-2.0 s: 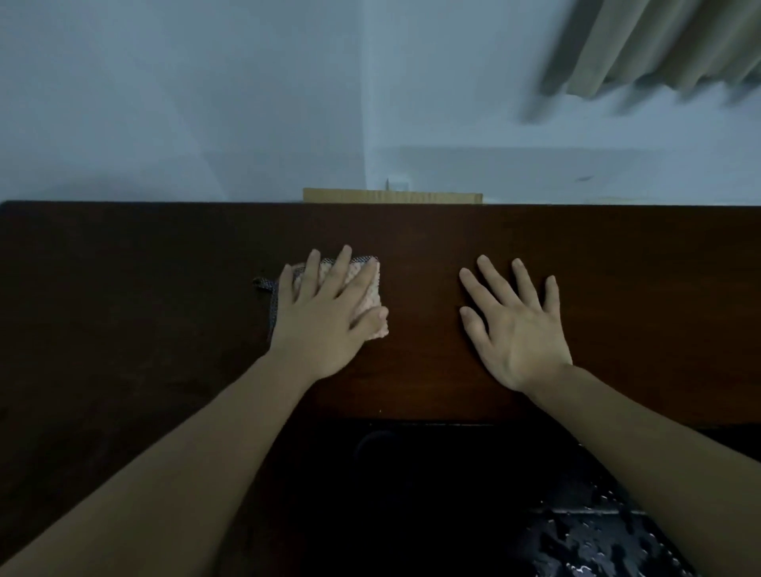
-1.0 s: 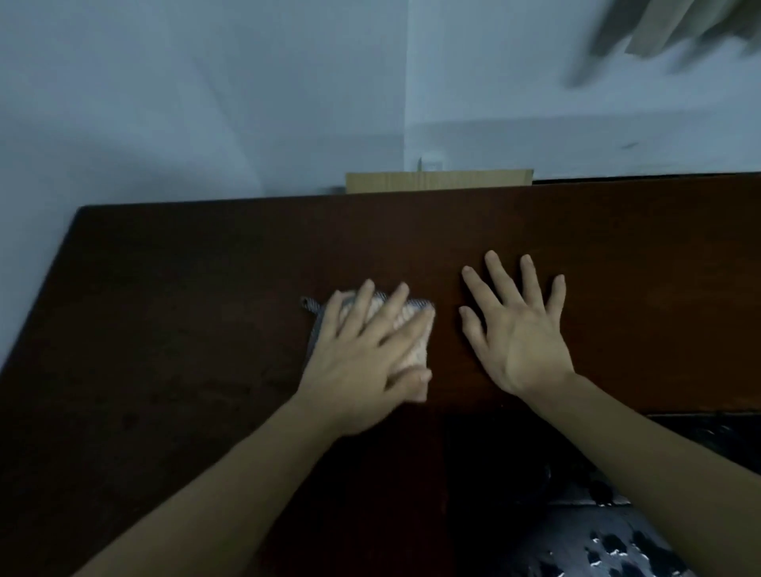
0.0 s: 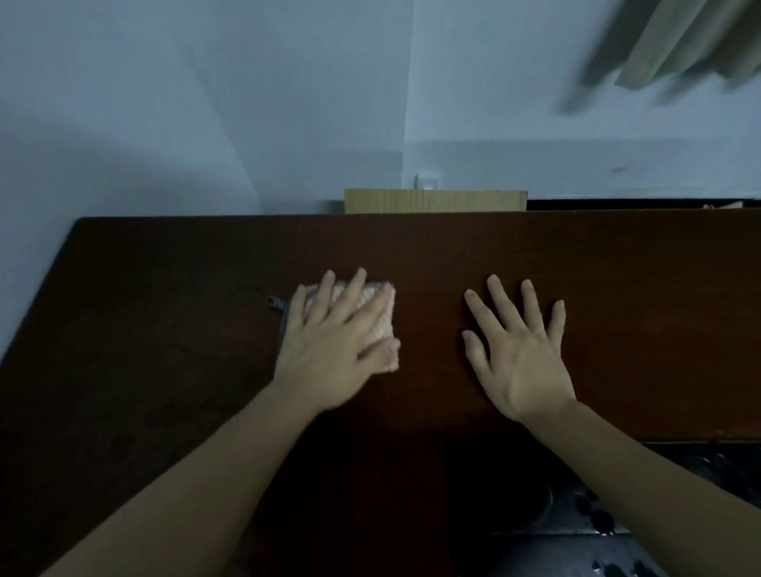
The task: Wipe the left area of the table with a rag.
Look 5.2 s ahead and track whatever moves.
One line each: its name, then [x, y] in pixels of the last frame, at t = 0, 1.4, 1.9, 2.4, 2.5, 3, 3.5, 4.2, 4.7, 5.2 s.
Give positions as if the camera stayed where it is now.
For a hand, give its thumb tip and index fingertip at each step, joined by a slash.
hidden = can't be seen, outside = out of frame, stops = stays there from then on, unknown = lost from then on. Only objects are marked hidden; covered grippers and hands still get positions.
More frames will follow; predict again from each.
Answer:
pale pink rag with gray trim: [340, 328] [306, 308] [289, 263] [273, 294] [274, 292] [274, 368] [319, 388] [309, 393] [279, 395] [200, 323]
left hand: [395, 336]/[387, 280] [354, 328]/[362, 279] [337, 265]/[330, 221] [323, 297]/[317, 249] [326, 292]/[315, 247] [331, 370]/[321, 309] [383, 396]/[367, 333] [373, 400]/[358, 334] [342, 398]/[330, 333] [254, 316]/[240, 270]
right hand: [468, 331]/[470, 295] [404, 312]/[416, 277] [406, 313]/[416, 278] [408, 313]/[417, 274] [407, 315]/[415, 276] [408, 315]/[418, 275] [410, 313]/[416, 273] [411, 312]/[416, 273] [406, 312]/[413, 274] [325, 325]/[325, 282]

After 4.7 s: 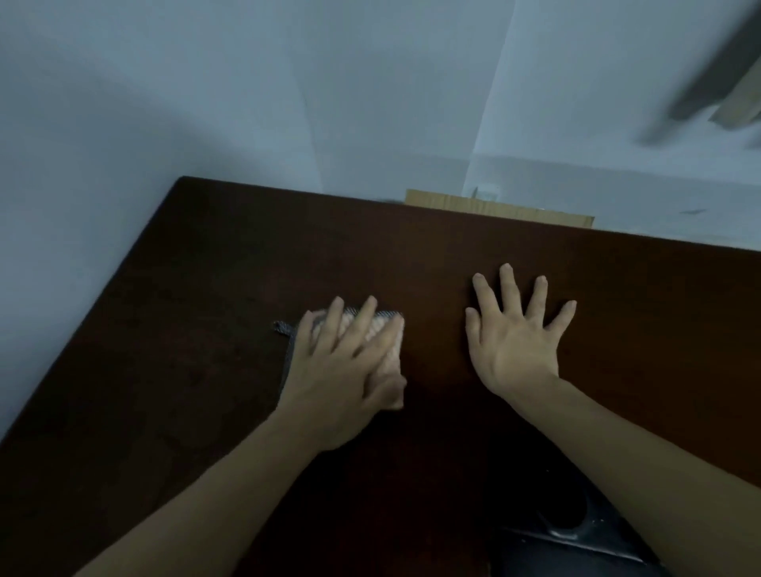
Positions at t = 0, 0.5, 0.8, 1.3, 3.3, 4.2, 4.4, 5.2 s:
pale pink rag with gray trim: [345, 359] [279, 285] [269, 357] [307, 249] [235, 226] [230, 312] [220, 300] [221, 300]
left hand: [403, 373]/[398, 312] [327, 286]/[319, 243] [313, 388]/[334, 332] [353, 259]/[354, 216] [271, 237]/[273, 200] [262, 329]/[283, 291] [252, 320]/[273, 274] [266, 303]/[266, 259]
right hand: [470, 307]/[481, 273] [391, 306]/[396, 267] [388, 302]/[395, 269] [388, 304]/[395, 274] [387, 301]/[396, 268] [387, 302]/[397, 270] [387, 302]/[397, 270] [394, 304]/[399, 268]

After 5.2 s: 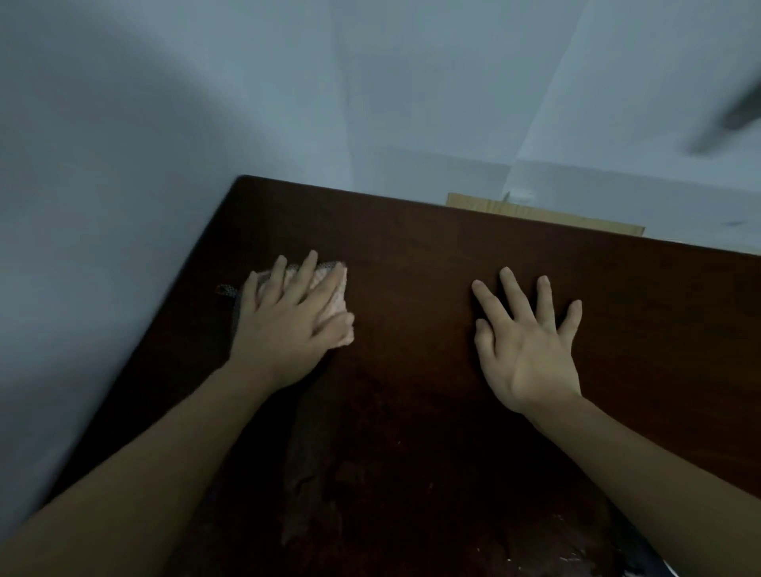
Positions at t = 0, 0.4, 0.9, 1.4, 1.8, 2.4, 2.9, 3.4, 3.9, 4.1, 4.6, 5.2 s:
pale pink rag with gray trim: [294, 308] [356, 390] [377, 380] [264, 358] [372, 417] [264, 409] [208, 335] [203, 325] [196, 442] [225, 370] [251, 419] [312, 473]
left hand: [345, 313]/[337, 264] [408, 407]/[411, 340] [440, 379]/[417, 316] [321, 344]/[290, 299] [437, 446]/[435, 367] [315, 430]/[327, 371] [257, 353]/[268, 300] [250, 340]/[262, 285] [247, 463]/[270, 393] [277, 384]/[282, 323] [308, 440]/[318, 367] [374, 509]/[390, 427]
right hand: [481, 317]/[480, 278] [480, 317]/[479, 278] [478, 318]/[477, 277] [477, 318]/[477, 277] [478, 317]/[477, 277] [465, 322]/[468, 280] [425, 339]/[427, 302] [427, 340]/[429, 306] [430, 338]/[434, 302] [430, 351]/[435, 309] [477, 346]/[482, 309] [476, 349]/[478, 309]

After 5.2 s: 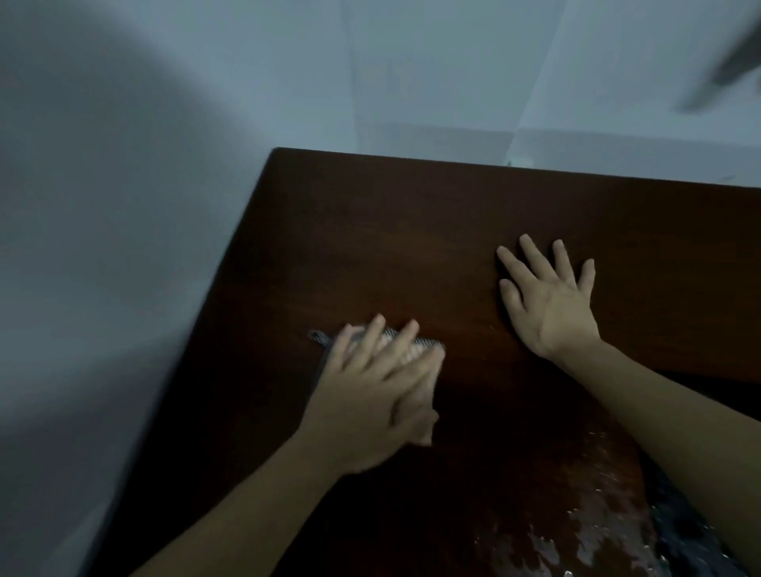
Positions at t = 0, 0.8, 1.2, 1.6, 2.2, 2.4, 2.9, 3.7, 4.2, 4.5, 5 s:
pale pink rag with gray trim: [378, 383] [407, 368] [460, 430] [460, 327] [492, 341] [524, 388] [512, 343] [555, 383] [590, 365] [605, 404] [646, 488]
left hand: [433, 405]/[440, 342] [464, 374]/[457, 311] [524, 452]/[518, 382] [515, 330]/[497, 279] [551, 348]/[529, 294] [589, 404]/[573, 338] [572, 355]/[555, 299] [627, 411]/[622, 343] [662, 393]/[654, 328] [682, 440]/[657, 371] [736, 526]/[678, 445]
right hand: [504, 280]/[503, 248] [508, 277]/[500, 248] [568, 294]/[552, 260] [569, 292]/[555, 258] [573, 290]/[556, 258] [580, 288]/[558, 258] [589, 283]/[562, 263] [643, 320]/[638, 276] [702, 323]/[685, 280] [698, 320]/[686, 279] [744, 336]/[720, 294]

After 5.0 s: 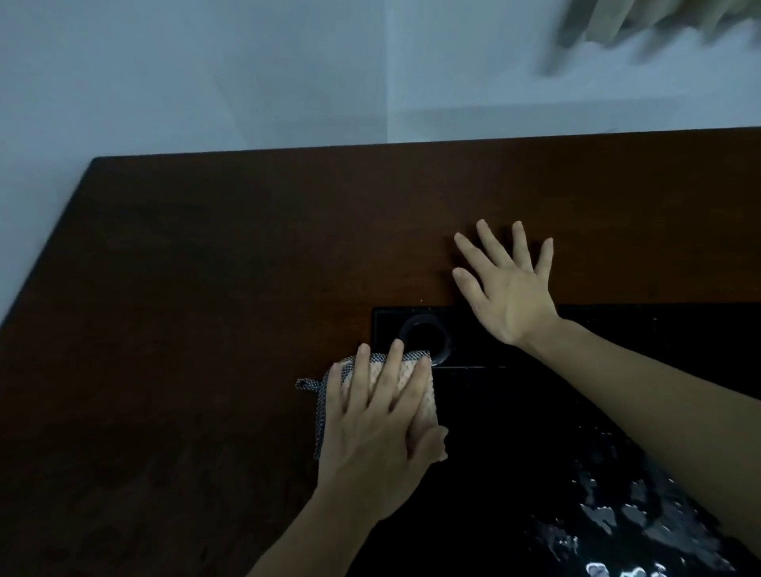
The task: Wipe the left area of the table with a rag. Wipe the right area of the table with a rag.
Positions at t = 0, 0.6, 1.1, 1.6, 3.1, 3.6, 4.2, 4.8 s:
pale pink rag with gray trim: [380, 407] [460, 344] [372, 328] [408, 422] [570, 375] [584, 335] [585, 353] [590, 359]
left hand: [439, 424]/[420, 368] [519, 361]/[508, 301] [424, 337]/[401, 283] [468, 452]/[447, 390] [479, 310]/[468, 265] stops
right hand: [456, 265]/[459, 233] [540, 275]/[538, 242] [514, 277]/[512, 242] [545, 286]/[540, 249] [518, 385]/[503, 331] [538, 334]/[528, 286] [537, 347]/[537, 297] [543, 352]/[543, 302]

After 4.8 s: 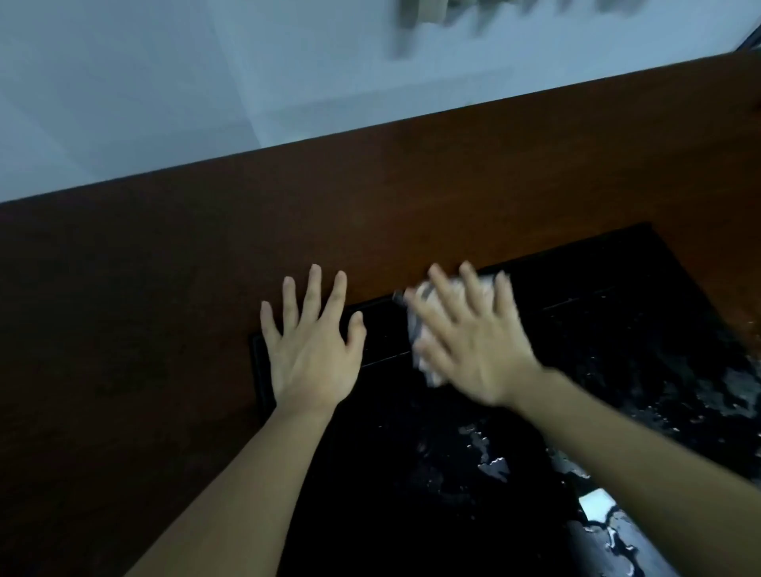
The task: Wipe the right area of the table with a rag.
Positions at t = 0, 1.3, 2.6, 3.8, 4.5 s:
pale pink rag with gray trim: [461, 328] [562, 319] [575, 329] [618, 298] [640, 267]
left hand: [354, 309]/[337, 268] [458, 268]/[439, 235] [454, 270]/[436, 236] [465, 272]/[444, 235] [550, 245]/[529, 216]
right hand: [420, 334]/[414, 285] [525, 341]/[496, 299] [540, 349]/[515, 307] [581, 305]/[561, 262] [604, 278]/[582, 235]

